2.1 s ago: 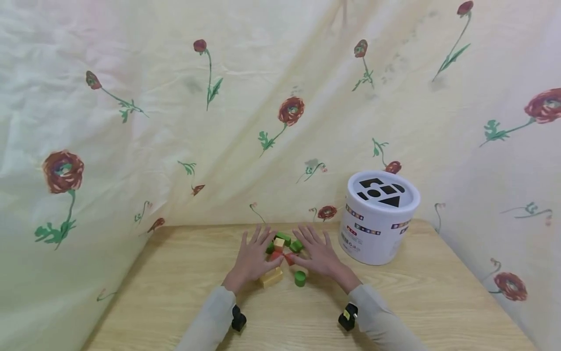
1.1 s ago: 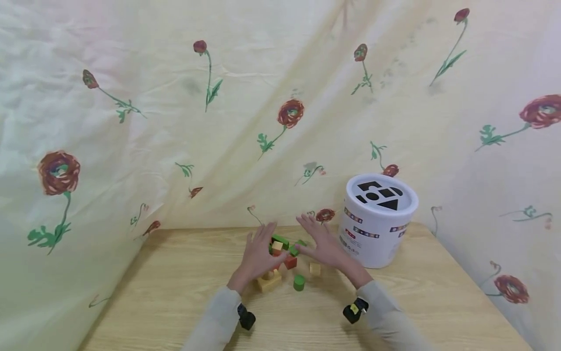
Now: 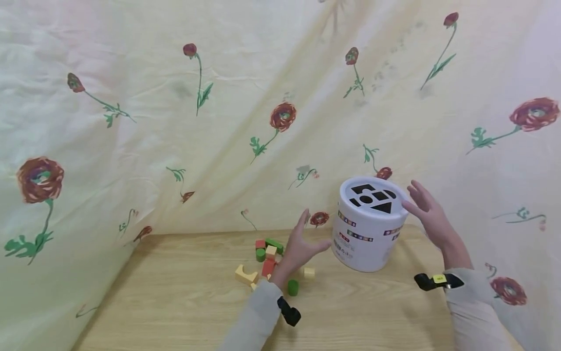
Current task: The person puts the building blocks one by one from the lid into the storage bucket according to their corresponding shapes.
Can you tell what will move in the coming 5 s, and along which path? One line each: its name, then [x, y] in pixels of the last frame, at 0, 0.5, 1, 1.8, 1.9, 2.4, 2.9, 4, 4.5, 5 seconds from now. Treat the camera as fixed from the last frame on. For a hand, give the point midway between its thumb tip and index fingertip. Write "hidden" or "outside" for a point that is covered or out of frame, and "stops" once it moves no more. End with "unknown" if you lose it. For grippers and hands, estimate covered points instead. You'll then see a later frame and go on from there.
white shape-sorter bucket: [368, 224] [368, 224] [370, 225] [350, 227] [346, 228] [333, 231] [323, 233] stops
left hand: [329, 222] [344, 225] [355, 226] [334, 227] [330, 227] [315, 231] [304, 232] [302, 233] [291, 251] [297, 274]
right hand: [418, 191] [406, 212] [402, 223] [382, 228] [380, 228] [366, 232] [355, 235] [364, 209] [358, 207] [358, 209]

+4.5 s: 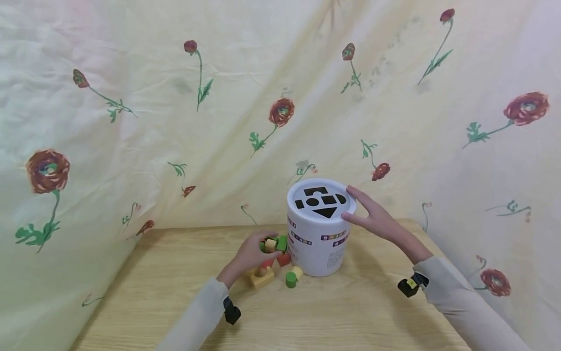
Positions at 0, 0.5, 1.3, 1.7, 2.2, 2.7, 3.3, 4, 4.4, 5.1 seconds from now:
green cylinder block: [291, 280] [291, 280] [291, 279] [291, 278] [288, 271] [281, 248] [276, 205] [300, 191] [308, 192] [310, 196]
left hand: [290, 244] [295, 267] [302, 279] [302, 281] [299, 273] [291, 252] [288, 206] [311, 191] [318, 191] [320, 195]

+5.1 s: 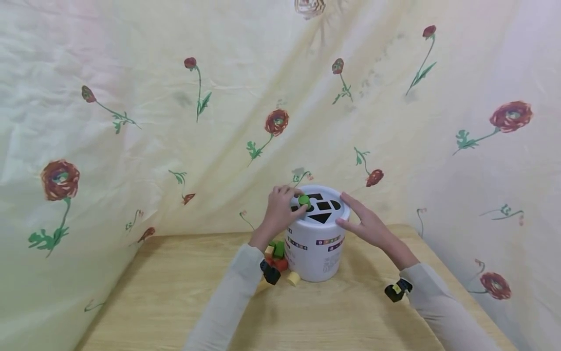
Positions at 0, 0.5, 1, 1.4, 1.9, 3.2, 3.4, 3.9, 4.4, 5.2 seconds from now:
left hand: [315, 200] [317, 203] [319, 204] [319, 206] [318, 205] [286, 221] [290, 236] [298, 261] [302, 276] [303, 281]

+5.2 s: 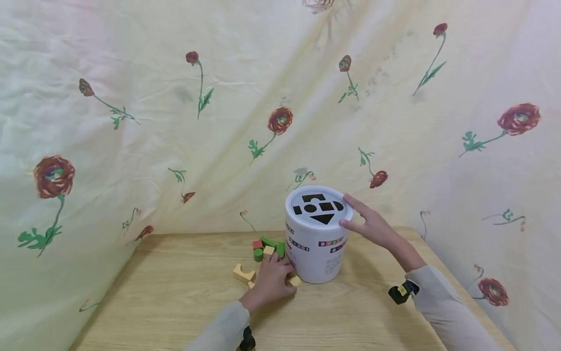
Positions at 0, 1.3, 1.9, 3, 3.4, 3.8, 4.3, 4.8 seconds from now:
yellow half-round block: [295, 281] [297, 287] [299, 288] [296, 279] [283, 258] [270, 230] [289, 208] [315, 199]
left hand: [305, 283] [308, 290] [309, 291] [308, 282] [294, 260] [281, 231] [300, 209] [322, 199]

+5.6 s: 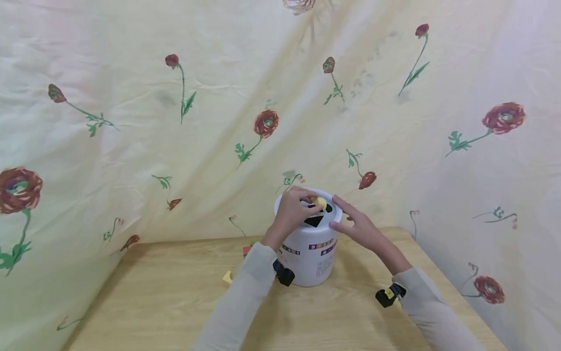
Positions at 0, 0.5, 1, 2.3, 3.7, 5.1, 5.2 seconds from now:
left hand: [330, 201] [338, 202] [340, 203] [321, 198] [280, 257] [286, 279] [286, 276]

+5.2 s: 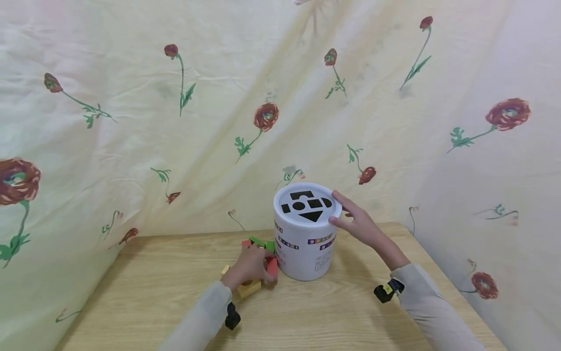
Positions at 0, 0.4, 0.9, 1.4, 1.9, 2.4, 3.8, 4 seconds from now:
red triangular block: [272, 267] [267, 253] [258, 214] [287, 202] [309, 204] [311, 206] [310, 212] hidden
left hand: [286, 270] [281, 257] [268, 215] [293, 204] [316, 205] stops

